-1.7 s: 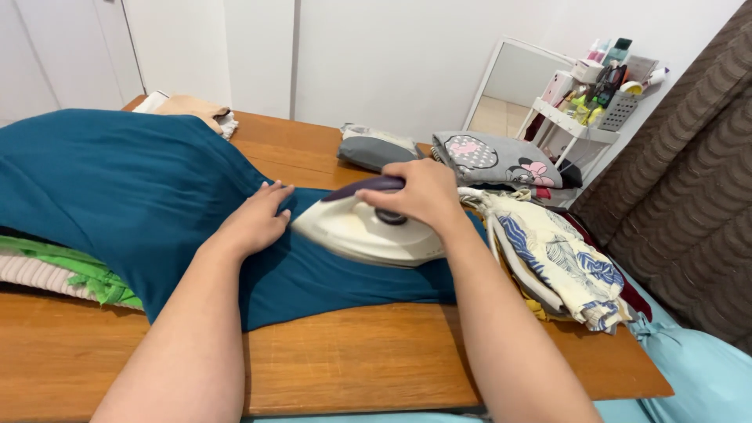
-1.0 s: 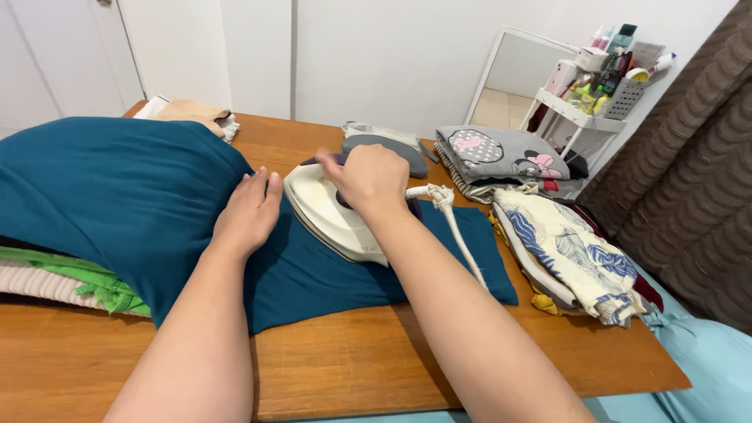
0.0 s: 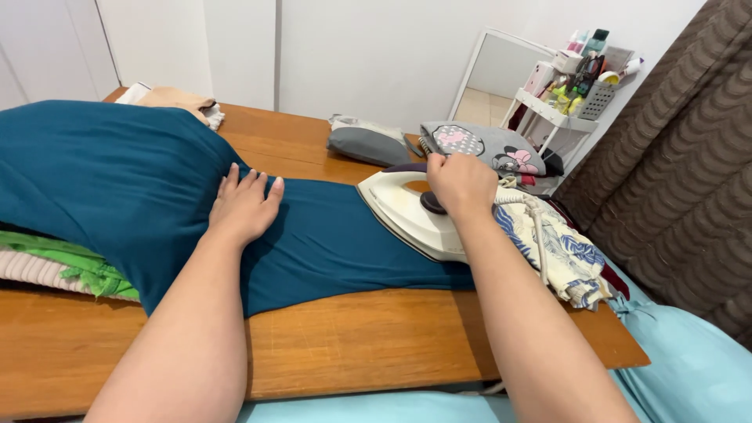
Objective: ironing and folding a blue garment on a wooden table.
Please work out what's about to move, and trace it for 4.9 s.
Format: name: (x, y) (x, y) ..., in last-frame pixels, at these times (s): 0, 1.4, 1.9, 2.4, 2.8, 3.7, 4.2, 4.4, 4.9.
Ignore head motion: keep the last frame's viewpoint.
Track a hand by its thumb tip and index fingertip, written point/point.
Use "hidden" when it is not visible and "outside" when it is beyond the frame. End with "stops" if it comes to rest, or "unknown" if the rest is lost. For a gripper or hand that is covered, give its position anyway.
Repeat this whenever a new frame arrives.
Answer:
white iron with purple handle: (421, 214) (428, 220) (424, 218) (424, 218) (416, 218) (408, 224) (416, 220) (424, 218) (410, 219)
left hand: (280, 182)/(262, 172) (331, 227)/(326, 200) stops
right hand: (441, 154)/(453, 176) (460, 154)/(461, 182) (444, 158)/(468, 152) (460, 166)/(480, 154) (420, 181)/(430, 168) (418, 185)/(426, 177) (426, 179)/(435, 172) (431, 176)/(439, 167) (422, 179)/(430, 170)

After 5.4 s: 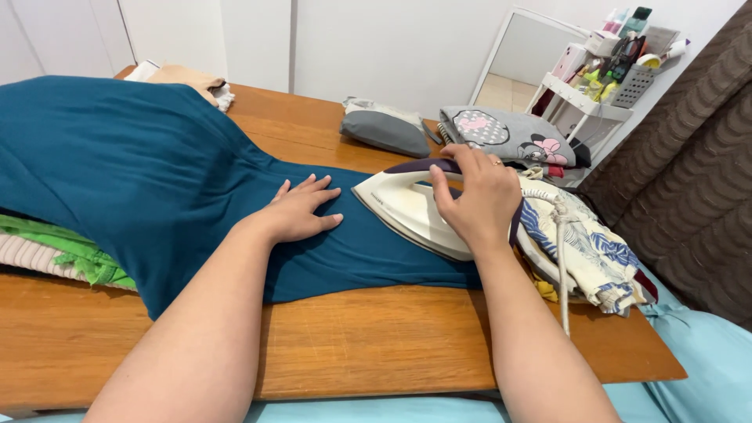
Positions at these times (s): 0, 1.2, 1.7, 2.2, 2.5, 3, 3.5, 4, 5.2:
white iron with purple handle: (423, 209) (432, 195) (421, 207) (443, 206) (428, 207) (434, 203) (422, 209) (419, 211) (432, 199)
right hand: (436, 167)/(447, 154) (441, 149)/(454, 138) (429, 168)/(440, 156) (460, 178)/(445, 148) (434, 168)/(440, 153) (443, 161)/(444, 147) (425, 168)/(442, 153) (422, 172)/(439, 158) (441, 159)/(444, 143)

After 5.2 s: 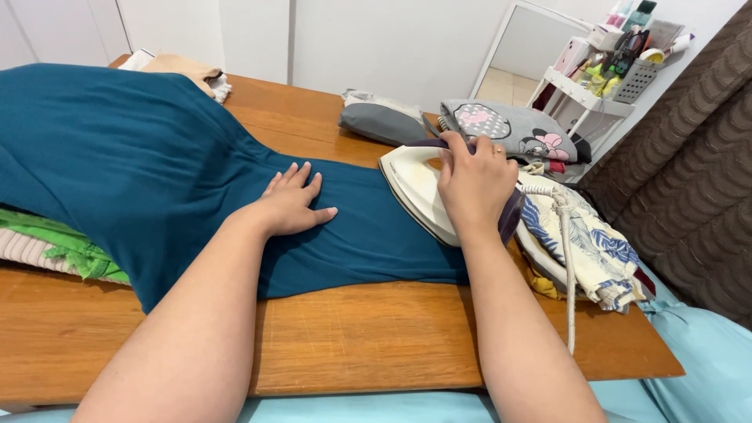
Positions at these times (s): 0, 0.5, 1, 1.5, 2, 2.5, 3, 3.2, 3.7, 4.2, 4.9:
white iron with purple handle: (434, 194) (426, 200) (422, 201) (424, 200) (440, 193) (432, 203) (431, 200) (432, 193) (419, 214) (419, 197) (395, 236)
right hand: (443, 153)/(447, 137) (433, 159)/(446, 146) (435, 159)/(447, 149) (435, 156)/(448, 146) (448, 149)/(458, 139) (424, 167)/(450, 155) (420, 163)/(453, 156) (423, 152)/(457, 146) (416, 179)/(433, 166) (415, 154)/(431, 141) (381, 212)/(406, 191)

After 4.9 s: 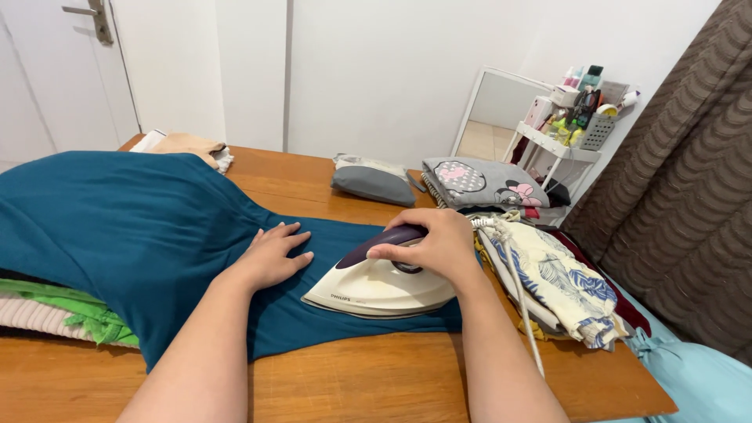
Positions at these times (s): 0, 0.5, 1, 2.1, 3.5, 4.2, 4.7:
white iron with purple handle: (384, 278) (383, 277) (384, 277) (419, 266) (409, 267) (403, 250) (401, 259)
left hand: (309, 257)/(308, 233) (311, 257)/(308, 233) (312, 254)/(311, 234) (315, 265)/(313, 244) (316, 257)/(313, 242) (321, 270)/(320, 244) (321, 270)/(321, 243)
right hand: (370, 257)/(391, 237) (369, 254)/(389, 235) (374, 253)/(393, 232) (413, 228)/(420, 220) (401, 242)/(417, 224) (398, 223)/(415, 204) (399, 229)/(411, 211)

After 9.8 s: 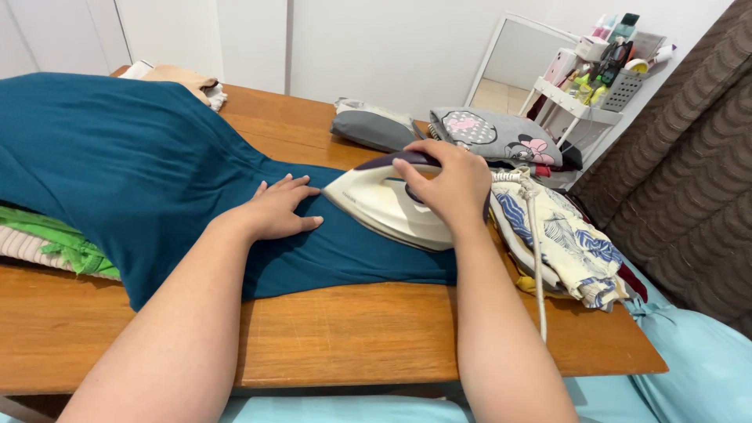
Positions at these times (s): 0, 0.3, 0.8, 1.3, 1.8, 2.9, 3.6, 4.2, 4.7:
white iron with purple handle: (397, 203) (404, 197) (401, 208) (402, 210) (403, 189) (370, 193) (433, 201) (387, 214) (428, 201)
left hand: (320, 223)/(319, 192) (321, 222)/(319, 191) (317, 218)/(318, 191) (317, 218)/(319, 191) (314, 214)/(317, 190) (303, 191)/(297, 175) (310, 212)/(305, 184) (307, 209)/(302, 181) (325, 215)/(320, 183)
right hand: (398, 163)/(410, 150) (406, 153)/(405, 140) (411, 169)/(404, 154) (413, 175)/(412, 159) (401, 142)/(418, 141) (359, 146)/(375, 131) (430, 156)/(447, 149) (379, 178)/(398, 165) (423, 159)/(453, 158)

